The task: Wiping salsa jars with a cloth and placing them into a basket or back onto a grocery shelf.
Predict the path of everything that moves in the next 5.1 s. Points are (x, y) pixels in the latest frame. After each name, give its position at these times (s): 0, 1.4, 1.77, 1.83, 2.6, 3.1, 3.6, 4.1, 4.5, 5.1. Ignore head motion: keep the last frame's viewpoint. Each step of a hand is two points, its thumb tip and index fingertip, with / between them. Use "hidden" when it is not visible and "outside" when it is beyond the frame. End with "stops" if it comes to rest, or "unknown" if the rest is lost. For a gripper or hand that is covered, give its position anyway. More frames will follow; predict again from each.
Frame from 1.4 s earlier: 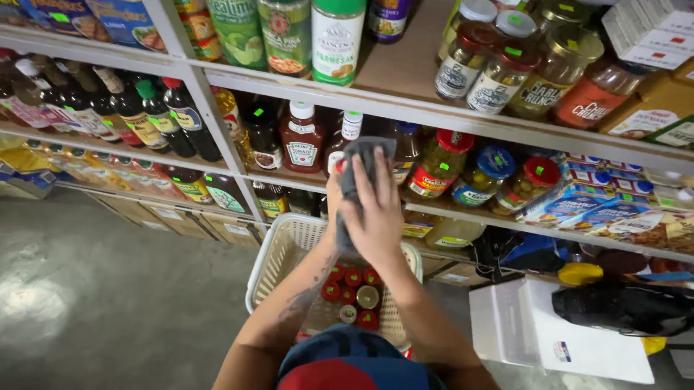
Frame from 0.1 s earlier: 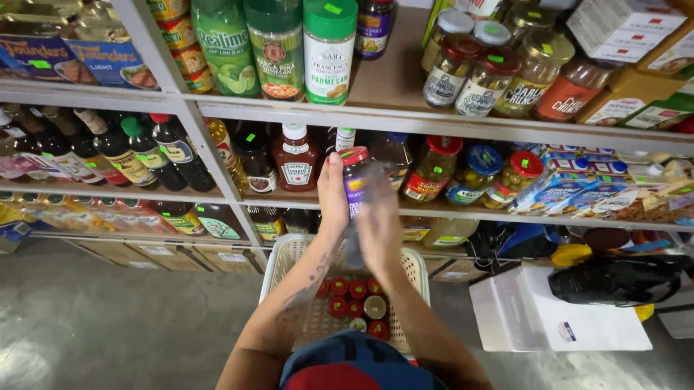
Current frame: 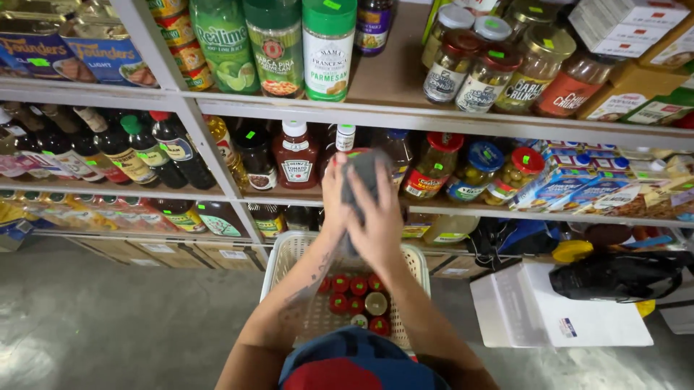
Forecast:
dark gray cloth: (361, 190) (387, 213) (371, 213) (387, 208) (389, 213) (377, 227) (357, 190) (358, 197) (375, 225) (377, 215)
red-lidded jar with purple label: (351, 179) (359, 179) (356, 187) (364, 190) (372, 200) (352, 187) (344, 188) (340, 177) (349, 184) (356, 188)
left hand: (352, 153)/(350, 154) (319, 160)/(355, 164) (358, 167)/(359, 166) (361, 168)/(360, 164) (381, 209)/(378, 176) (361, 165)/(347, 160) (362, 178)/(347, 169) (349, 160)/(337, 153) (337, 167)/(338, 151) (363, 177)/(348, 154)
right hand: (344, 203)/(349, 172) (403, 197)/(394, 180) (368, 170)/(367, 141) (377, 153)/(370, 141) (375, 160)/(367, 172) (383, 187)/(391, 187) (340, 214)/(360, 170) (339, 222)/(349, 190) (385, 182)/(353, 177) (385, 173)/(375, 177)

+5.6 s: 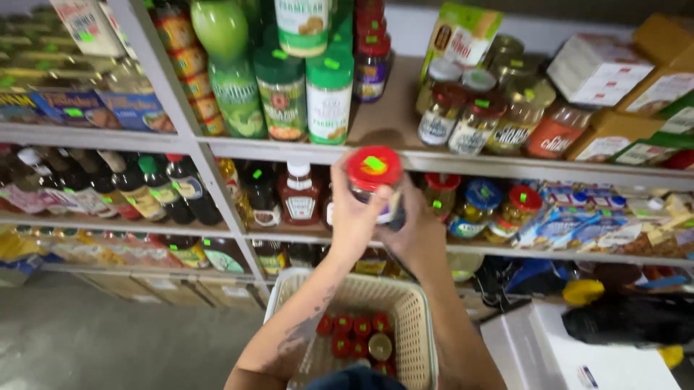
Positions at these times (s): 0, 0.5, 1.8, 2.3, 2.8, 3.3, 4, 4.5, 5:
dark gray cloth: (395, 214) (410, 170) (391, 152) (390, 149) (391, 149) (391, 150) (392, 150) (393, 151) (355, 325)
red-lidded jar with purple label: (375, 184) (390, 98) (372, 79) (373, 79) (374, 79) (374, 78) (372, 77) (369, 98) (369, 98)
left hand: (394, 191)/(356, 151) (393, 120)/(364, 80) (374, 124)/(358, 100) (375, 121)/(369, 115) (377, 121)/(372, 123) (377, 120)/(371, 120) (376, 118)/(370, 120) (395, 167)/(389, 114) (353, 328)/(347, 317)
right hand: (368, 229)/(401, 176) (380, 133)/(398, 97) (376, 108)/(385, 95) (374, 108)/(385, 97) (373, 108)/(384, 97) (373, 109)/(384, 97) (372, 109)/(385, 95) (396, 121)/(403, 100) (351, 311)/(351, 305)

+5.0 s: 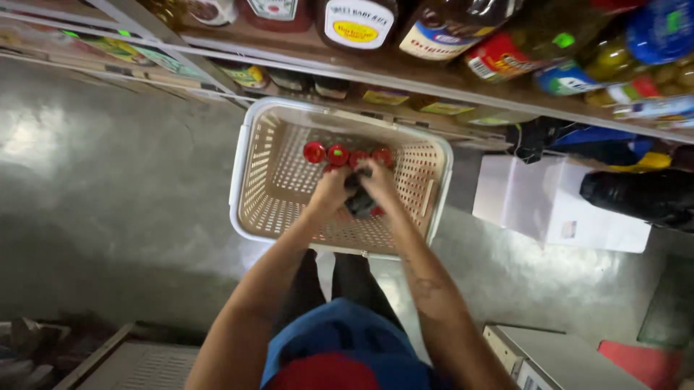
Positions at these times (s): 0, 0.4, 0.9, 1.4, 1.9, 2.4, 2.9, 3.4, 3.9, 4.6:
dark gray cloth: (359, 193) (344, 190) (352, 201) (442, 213) (473, 117) (475, 144) (473, 127) (464, 176) (452, 134) (449, 192)
red-lidded jar with purple label: hidden (339, 172) (347, 175) (377, 184) (425, 148) (439, 133) (433, 129) (447, 146) (433, 144) (452, 128)
left hand: (356, 195)/(351, 180) (330, 195)/(318, 182) (336, 175)/(337, 178) (388, 216)/(375, 156) (429, 185)/(426, 98) (456, 114)/(420, 51) (462, 103)/(415, 55) (460, 140)/(456, 42) (482, 150)/(429, 56) (455, 66)/outside
right hand: (357, 178)/(358, 169) (338, 173)/(353, 170) (335, 180)/(358, 164) (432, 177)/(436, 156) (483, 45)/(477, 59) (500, 51)/(457, 55) (504, 43)/(465, 70) (486, 73)/(443, 66) (496, 78)/(473, 74) (478, 113)/(455, 86)

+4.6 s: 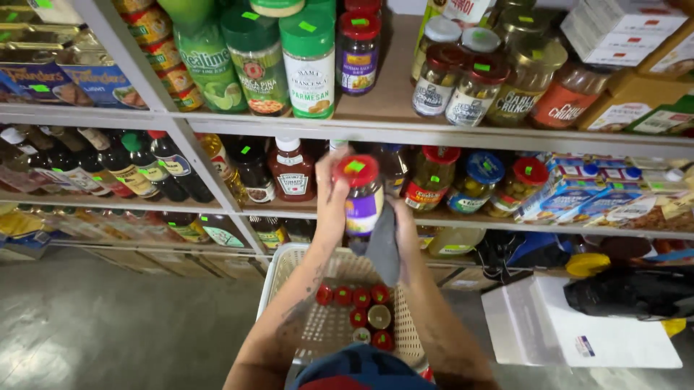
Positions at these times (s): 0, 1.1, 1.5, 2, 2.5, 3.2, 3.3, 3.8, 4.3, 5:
dark gray cloth: (384, 241) (374, 239) (363, 214) (363, 223) (366, 254) (369, 222) (387, 220) (381, 217) (386, 238) (383, 144)
red-lidded jar with purple label: (360, 195) (357, 186) (346, 190) (345, 179) (345, 193) (345, 193) (345, 196) (352, 209) (349, 182) (363, 61)
left hand: (347, 170)/(343, 147) (345, 186)/(339, 144) (354, 183)/(349, 164) (349, 174)/(331, 156) (325, 183)/(334, 151) (329, 170)/(352, 179) (337, 173)/(341, 169) (380, 238)/(358, 182) (364, 202)/(338, 147) (358, 87)/(335, 55)
right hand: (381, 195)/(372, 188) (393, 183)/(378, 192) (356, 181)/(366, 145) (371, 193)/(372, 188) (376, 189)/(355, 184) (372, 208)/(382, 201) (389, 184)/(395, 183) (367, 169)/(366, 171) (345, 230)/(367, 173) (346, 101)/(380, 73)

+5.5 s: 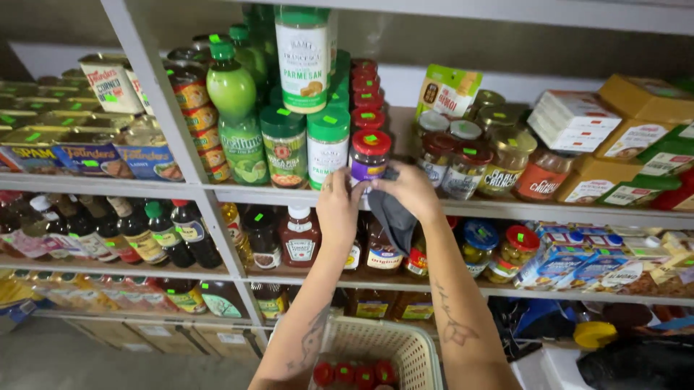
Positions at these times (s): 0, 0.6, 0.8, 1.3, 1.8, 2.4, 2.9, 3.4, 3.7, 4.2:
left hand: (372, 184)/(350, 171) (359, 182)/(348, 174) (358, 183)/(348, 175) (357, 182)/(347, 176) (346, 175)/(340, 181) (341, 174)/(335, 182) (364, 186)/(345, 181) stops

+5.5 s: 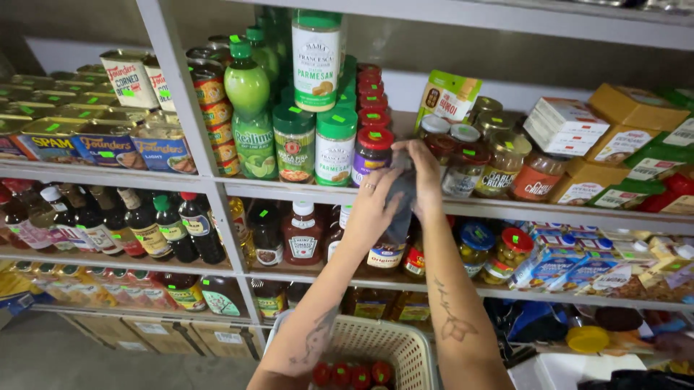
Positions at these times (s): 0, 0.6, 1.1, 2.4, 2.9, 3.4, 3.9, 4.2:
dark gray cloth: (400, 200) (390, 194) (391, 194) (392, 194) (393, 195) (374, 284) outside (316, 359)
left hand: (402, 193)/(402, 168) (383, 184)/(382, 169) (384, 184)/(382, 170) (384, 184)/(383, 169) (384, 185)/(383, 171) (371, 273)/(374, 257) (331, 388)/(332, 380) (313, 378)/(299, 378)
right hand: (409, 142)/(391, 145) (391, 98)/(383, 112) (391, 96)/(378, 105) (393, 98)/(381, 106) (397, 100)/(382, 109) (362, 288)/(386, 242) outside/(342, 381) (320, 378)/(313, 352)

